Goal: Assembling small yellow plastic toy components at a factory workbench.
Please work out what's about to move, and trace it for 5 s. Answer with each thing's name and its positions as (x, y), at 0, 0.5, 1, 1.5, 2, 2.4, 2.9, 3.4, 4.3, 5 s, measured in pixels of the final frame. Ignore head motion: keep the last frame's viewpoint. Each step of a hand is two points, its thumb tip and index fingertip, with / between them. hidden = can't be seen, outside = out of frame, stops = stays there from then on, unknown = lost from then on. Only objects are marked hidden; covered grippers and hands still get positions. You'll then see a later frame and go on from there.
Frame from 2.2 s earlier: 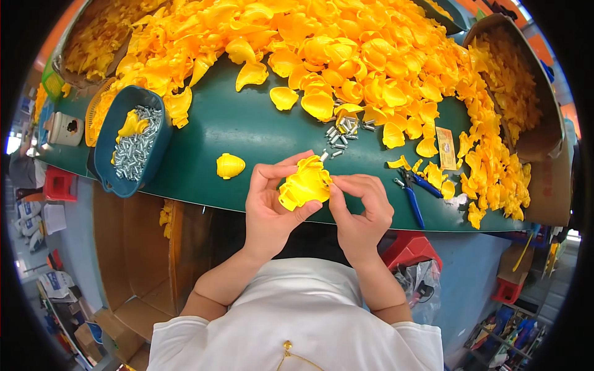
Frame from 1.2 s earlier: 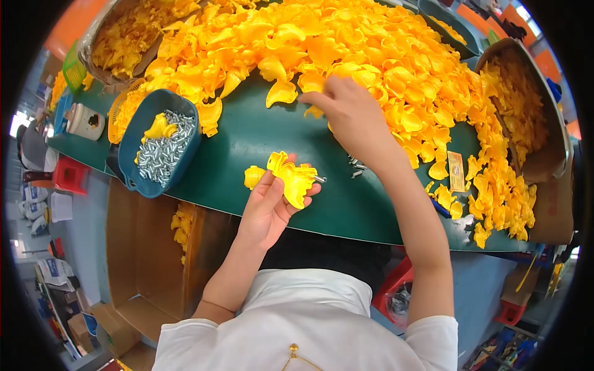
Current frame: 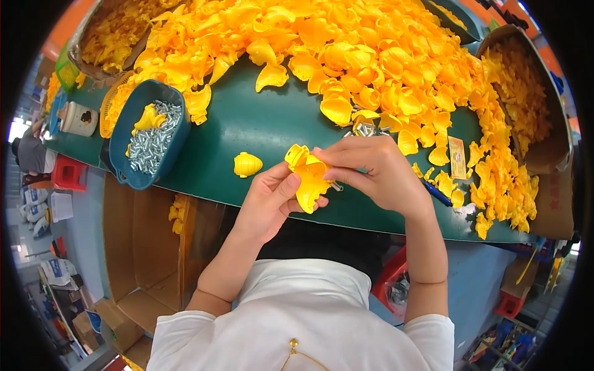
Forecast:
yellow toy shell half with metal pin: (307, 178) (316, 205) (353, 226) (345, 209) (336, 193) (336, 203) (333, 204) (337, 192) (324, 194) (517, 205)
yellow toothed toy shell half: hidden hidden (479, 156) (469, 141) (382, 196) (373, 202) (351, 204) (348, 201) (333, 203) (516, 210)
left hand: (292, 171)/(313, 162) (275, 167)/(330, 183) (336, 212)/(365, 204) (327, 188)/(356, 182) (326, 204)/(335, 157) (333, 227)/(332, 164) (333, 232)/(336, 169) (330, 196)/(332, 165) (264, 148)/(328, 178) (375, 147)/(391, 138)
right hand: (330, 178)/(317, 152) (342, 209)/(332, 191) (466, 163)/(469, 152) (469, 153)/(470, 141) (376, 212)/(390, 182) (372, 215)/(375, 185) (351, 218)/(354, 186) (342, 216)/(359, 176) (318, 219)/(343, 194) (507, 212)/(519, 212)

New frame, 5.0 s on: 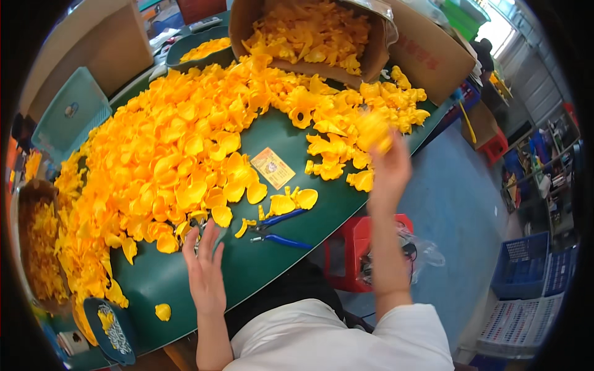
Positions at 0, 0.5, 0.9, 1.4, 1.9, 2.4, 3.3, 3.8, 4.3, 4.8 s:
yellow plastic shell with round hole: hidden hidden hidden hidden hidden hidden (326, 198) (189, 239) (80, 129) hidden
left hand: (181, 261)/(200, 232) (216, 287)/(224, 277) (221, 280)/(232, 271) (215, 280)/(229, 270) (213, 277)/(228, 270) (220, 281)/(233, 271) (217, 285)/(236, 278) (176, 238)/(181, 216) (67, 163)/(77, 156) (140, 285)/(140, 277)
right hand: (368, 151)/(384, 132) (346, 76)/(345, 77) (279, 82)/(286, 82) (308, 111)/(308, 97) (292, 83)/(292, 77) (259, 82)/(261, 78) (323, 189)/(312, 175) (212, 217)/(189, 197) (307, 76)/(309, 71) (303, 56)/(312, 53)

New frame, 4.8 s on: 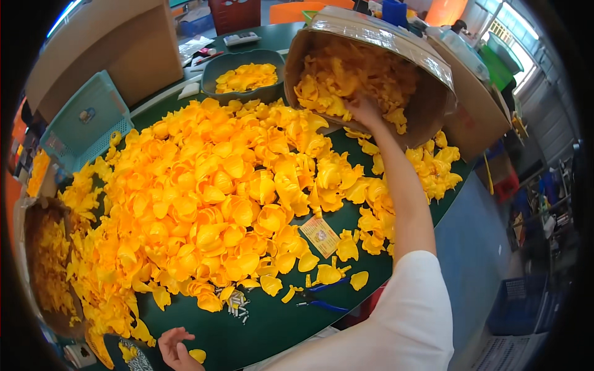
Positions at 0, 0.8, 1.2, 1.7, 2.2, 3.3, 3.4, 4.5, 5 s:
taped cardboard box of yellow parts: (369, 79) (369, 79) (369, 79) (373, 81) (364, 76) (360, 70) (358, 71) (357, 89) (357, 89)
left hand: (180, 341)/(176, 331) (171, 357)/(169, 344) (176, 352)/(175, 336) (284, 314)/(282, 285) (369, 162)/(364, 130) (349, 195)/(346, 165) (346, 197)/(344, 166) (88, 274)/(76, 265) (113, 273)/(95, 264)
right hand: (348, 101)/(356, 97) (308, 83)/(314, 82) (328, 134)/(331, 120) (418, 50)/(409, 54) (401, 60)/(404, 54) (404, 55)/(396, 53) (402, 56)/(394, 54) (315, 191)/(312, 160) (261, 307)/(254, 300)

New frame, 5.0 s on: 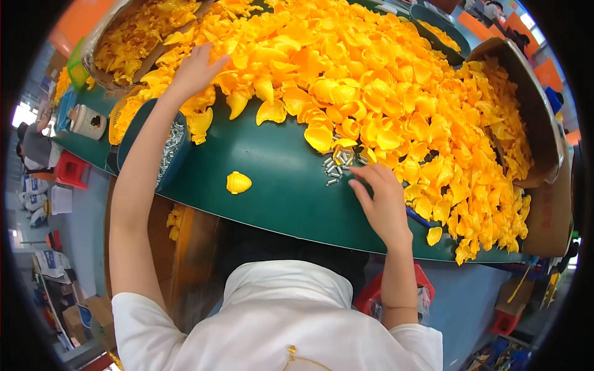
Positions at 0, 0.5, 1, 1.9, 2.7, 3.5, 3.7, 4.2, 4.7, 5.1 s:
yellow plastic shell with round hole: hidden (195, 77) (293, 187) outside hidden hidden hidden hidden hidden hidden
small metal pin: hidden (346, 167) (335, 190) (317, 210) (321, 206) (318, 209) (320, 207) (327, 209) (333, 199) (339, 205)
yellow toothed toy shell half: hidden hidden hidden hidden (259, 146) (293, 201) (296, 203) (303, 207) (308, 205) (313, 208)
left hand: (224, 59)/(209, 45) (193, 75)/(192, 57) (288, 178)/(299, 171) outside (255, 139)/(256, 125) (296, 194)/(294, 182) (299, 198)/(300, 189) (309, 202)/(310, 193) (307, 214)/(313, 187) (313, 216)/(323, 191)
right hand: (357, 185)/(358, 172) (350, 171)/(352, 162) (340, 194)/(335, 180) (317, 212)/(319, 207) (321, 210)/(321, 206) (320, 211)/(319, 208) (322, 208)/(321, 209) (330, 210)/(329, 211) (363, 175)/(363, 160) (387, 157)/(384, 144)

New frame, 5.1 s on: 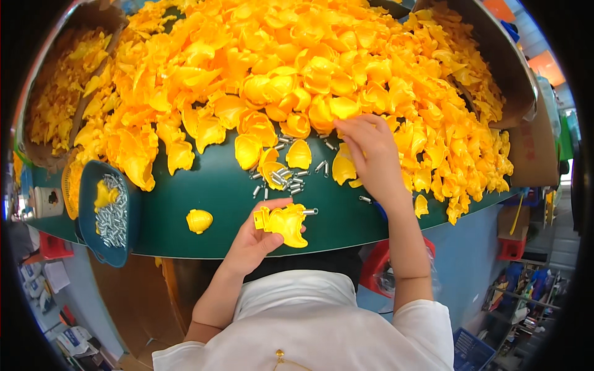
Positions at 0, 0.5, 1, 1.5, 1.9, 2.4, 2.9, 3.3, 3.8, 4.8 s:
small metal pin: (310, 211) (310, 214) (311, 212) (311, 217) (312, 220) hidden hidden hidden (319, 225) (304, 202)
small yellow cupped plastic piece: hidden hidden (351, 117) (307, 198) (313, 187) (297, 204) (299, 206) (287, 209) hidden hidden
small yellow plastic strip: hidden hidden hidden hidden hidden hidden hidden hidden (391, 179) (314, 214)
left hand: (285, 235)/(288, 200) (280, 239)/(286, 200) (270, 231)/(288, 193) (275, 227)/(288, 195) (277, 231)/(287, 197) (279, 228)/(294, 206) (284, 230)/(298, 205) (268, 225)/(288, 213) (274, 235)/(292, 207) (309, 244)/(289, 200)
right hand: (348, 141)/(340, 128) (359, 99)/(360, 91) (360, 116)/(347, 101) (330, 177)/(322, 167) (331, 179)/(331, 173) (309, 207)/(310, 205) (311, 211)/(313, 208) (303, 222)/(298, 204) (391, 184)/(391, 176) (319, 227)/(322, 216)

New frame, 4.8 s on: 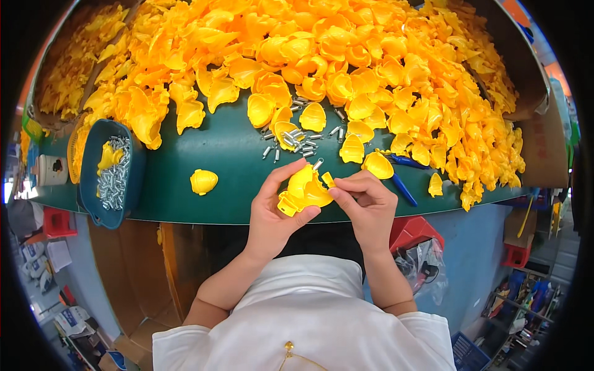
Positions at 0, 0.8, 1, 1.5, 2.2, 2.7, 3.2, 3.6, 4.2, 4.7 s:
small metal pin: (318, 164) (323, 167) (309, 210) (297, 184) (252, 187) (263, 190) (293, 216) (298, 215) (265, 186) (267, 201)
yellow toothed toy shell half: (303, 191) (305, 190) (306, 241) (320, 201) (274, 191) (281, 193) (296, 204) (298, 202) (293, 197) (290, 202)
small yellow plastic strip: (328, 180) (328, 193) hidden hidden hidden hidden hidden hidden hidden hidden
yellow toothed toy shell half: hidden hidden hidden (427, 114) (329, 191) (328, 185) (316, 202) (312, 203) (306, 204) (301, 206)
left hand: (320, 210)/(302, 162) (299, 207)/(289, 165) (279, 189)/(335, 219) (294, 183)/(339, 178) (243, 194)/(275, 159) (258, 198)/(276, 161) (300, 233)/(295, 170) (302, 228)/(300, 169) (283, 209)/(290, 171) (266, 208)/(273, 182)
right hand: (332, 195)/(336, 182) (337, 207)/(335, 188) (343, 241)/(332, 230) (424, 109)/(438, 110) (343, 198)/(336, 183) (332, 205)/(331, 177) (308, 228)/(316, 182) (307, 225)/(311, 185) (308, 221)/(318, 195) (303, 222)/(309, 186)

